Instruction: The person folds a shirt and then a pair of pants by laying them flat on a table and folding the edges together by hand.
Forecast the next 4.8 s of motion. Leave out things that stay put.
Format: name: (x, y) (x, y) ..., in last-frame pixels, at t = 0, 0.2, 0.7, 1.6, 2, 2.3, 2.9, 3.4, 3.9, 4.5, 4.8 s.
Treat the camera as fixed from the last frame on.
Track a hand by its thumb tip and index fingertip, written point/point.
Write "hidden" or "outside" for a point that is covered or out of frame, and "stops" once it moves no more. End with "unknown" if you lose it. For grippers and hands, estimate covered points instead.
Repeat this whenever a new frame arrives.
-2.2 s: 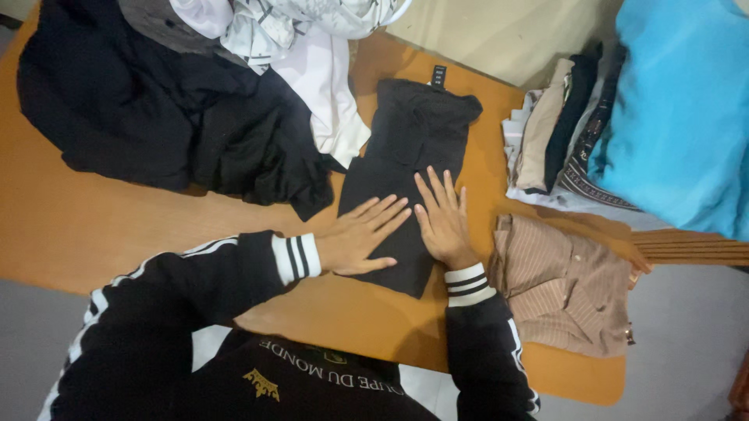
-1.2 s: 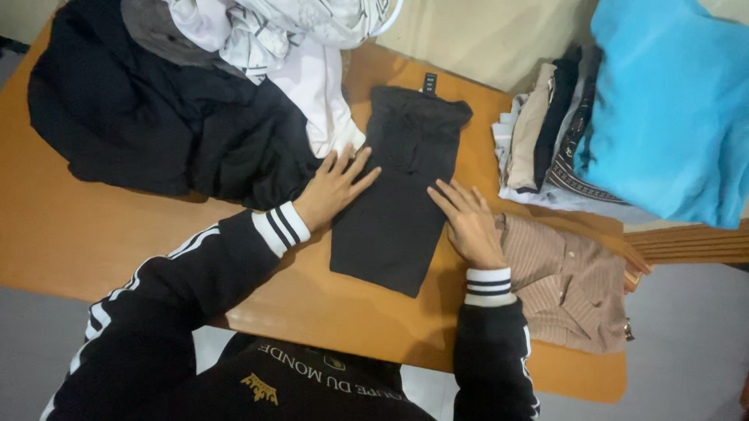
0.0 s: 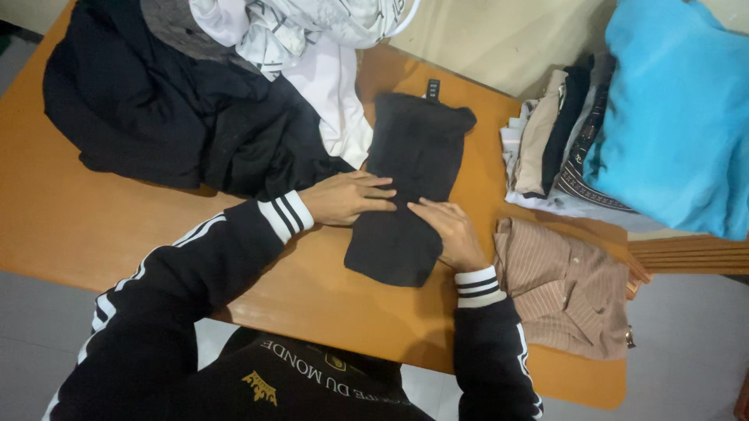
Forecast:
black folded shirt with blue patch: (406, 189) (410, 189) (411, 178) (407, 180) (407, 175) (410, 171) (416, 171) (412, 170) (410, 175) (395, 216) (392, 217)
left hand: (365, 214)/(393, 206) (376, 200)/(374, 192) (370, 167)/(367, 150) (378, 126)/(372, 123) (380, 120)/(371, 112) (371, 136)/(377, 108) (384, 199)/(368, 173) (382, 183)/(375, 154) (409, 174)/(406, 136) (397, 227)/(393, 177) (398, 227)/(394, 176)
right hand: (420, 232)/(413, 204) (426, 224)/(425, 203) (450, 194)/(446, 181) (462, 165)/(464, 163) (471, 160)/(470, 161) (465, 165)/(474, 159) (442, 199)/(457, 186) (443, 189)/(464, 169) (422, 169)/(446, 143) (401, 207)/(411, 176) (432, 190)/(450, 164)

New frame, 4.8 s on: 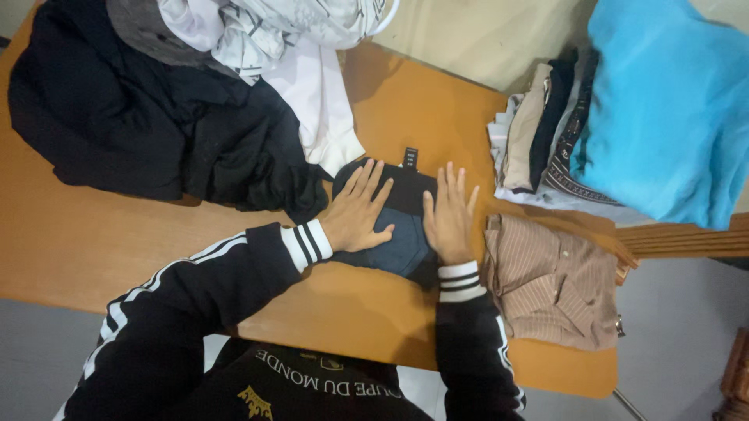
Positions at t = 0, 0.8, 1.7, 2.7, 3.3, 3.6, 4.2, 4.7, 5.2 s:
left hand: (392, 231)/(387, 179) (389, 231)/(387, 182) (389, 231)/(386, 184) (387, 231)/(386, 184) (386, 230)/(384, 184) (386, 231)/(384, 185) (396, 211)/(401, 177) (388, 232)/(392, 187) (390, 255)/(395, 207)
right hand: (425, 193)/(443, 166) (390, 218)/(389, 186) (420, 202)/(439, 172) (404, 212)/(418, 177) (420, 199)/(447, 170) (390, 221)/(395, 186) (414, 202)/(423, 173) stops

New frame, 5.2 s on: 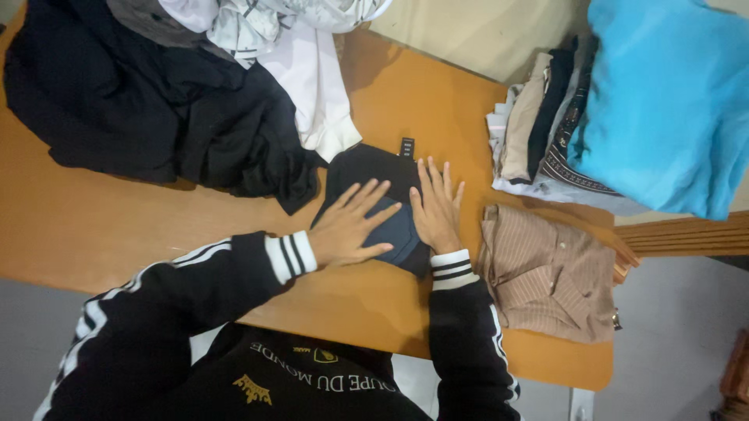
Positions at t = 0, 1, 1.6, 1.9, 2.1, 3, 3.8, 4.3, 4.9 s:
black folded shirt with blue patch: (379, 209) (379, 209) (379, 209) (379, 209) (379, 209) (379, 209) (378, 208) (371, 240) (422, 134)
left hand: (389, 246)/(394, 198) (375, 271)/(365, 187) (376, 268)/(365, 186) (378, 268)/(367, 187) (388, 265)/(375, 184) (398, 251)/(401, 198) (386, 186)/(385, 147) (369, 205)/(363, 184) (387, 155)/(402, 133)
right hand: (413, 191)/(422, 161) (369, 224)/(387, 183) (374, 217)/(391, 178) (400, 192)/(417, 160) (402, 190)/(419, 159) (406, 192)/(422, 161) (408, 190)/(436, 161) (408, 226)/(412, 203) (452, 188)/(462, 165)

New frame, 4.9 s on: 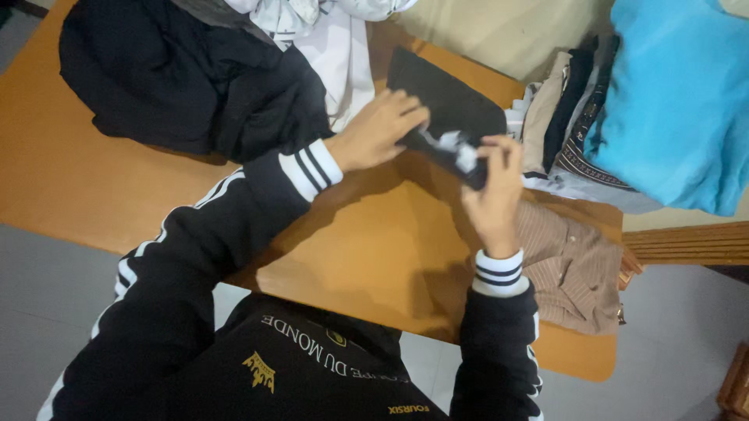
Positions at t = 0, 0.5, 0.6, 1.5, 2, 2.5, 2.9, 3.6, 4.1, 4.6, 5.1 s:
black folded shirt with blue patch: (446, 117) (408, 170) (406, 176) (413, 199) stops
left hand: (403, 148)/(419, 126) (378, 222)/(378, 194) (396, 200)/(388, 183) (402, 198)/(415, 159) (392, 195)/(393, 159) (387, 186)/(388, 145) (387, 192)/(395, 148) (384, 179)/(386, 140) (391, 186)/(396, 144) (386, 213)/(393, 169) (373, 218)/(380, 171)
right hand: (466, 180)/(477, 157) (408, 230)/(417, 193) (417, 193)/(420, 172) (413, 188)/(429, 158) (419, 188)/(436, 156) (421, 185)/(440, 155) (427, 190)/(445, 160) (413, 189)/(426, 150) (411, 193)/(426, 155) (407, 192)/(420, 157) (410, 191)/(432, 162)

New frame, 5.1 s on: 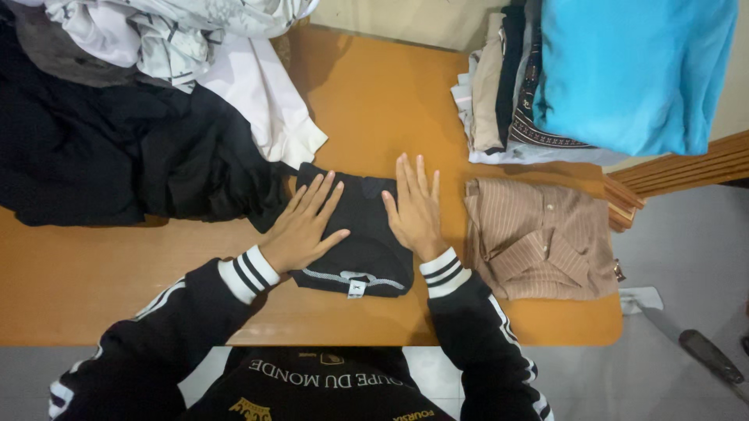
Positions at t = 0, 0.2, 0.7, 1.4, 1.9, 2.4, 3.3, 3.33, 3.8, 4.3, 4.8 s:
black folded shirt with blue patch: (353, 232) (353, 232) (353, 232) (353, 232) (353, 232) (353, 232) (353, 232) (353, 232) (337, 214) (343, 211) (337, 227)
left hand: (349, 234)/(344, 184) (345, 234)/(335, 185) (345, 231)/(335, 183) (346, 305)/(347, 237) (341, 302)/(356, 214) (356, 260)/(360, 173) (353, 268)/(360, 182) (353, 268)/(360, 181) (374, 231)/(358, 181) (356, 200)/(354, 169) (369, 227)/(353, 209)
right hand: (382, 196)/(398, 159) (357, 218)/(366, 174) (359, 224)/(365, 179) (385, 209)/(388, 170) (387, 204)/(395, 170) (406, 197)/(419, 162) (369, 229)/(369, 187) (371, 224)/(371, 183) (384, 214)/(394, 174) (398, 231)/(395, 187) (396, 210)/(408, 179)

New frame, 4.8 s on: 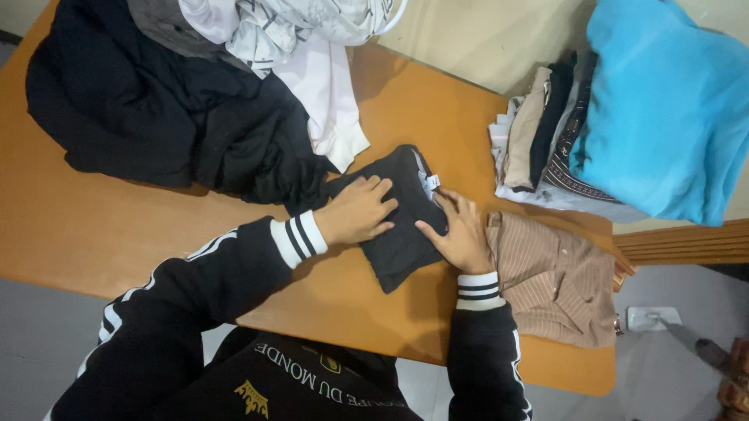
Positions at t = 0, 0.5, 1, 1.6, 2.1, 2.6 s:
black folded shirt with blue patch: (390, 218) (392, 225) (383, 224) (390, 224) (481, 246) (569, 275)
left hand: (398, 229)/(385, 210) (392, 244)/(375, 203) (386, 229)/(384, 184) (386, 232)/(398, 193) (455, 261)/(483, 220) (517, 308)/(551, 281)
right hand: (425, 219)/(441, 193) (433, 205)/(447, 189) (413, 218)/(444, 193) (415, 221)/(414, 200) (512, 244)/(516, 217) (602, 279)/(604, 262)

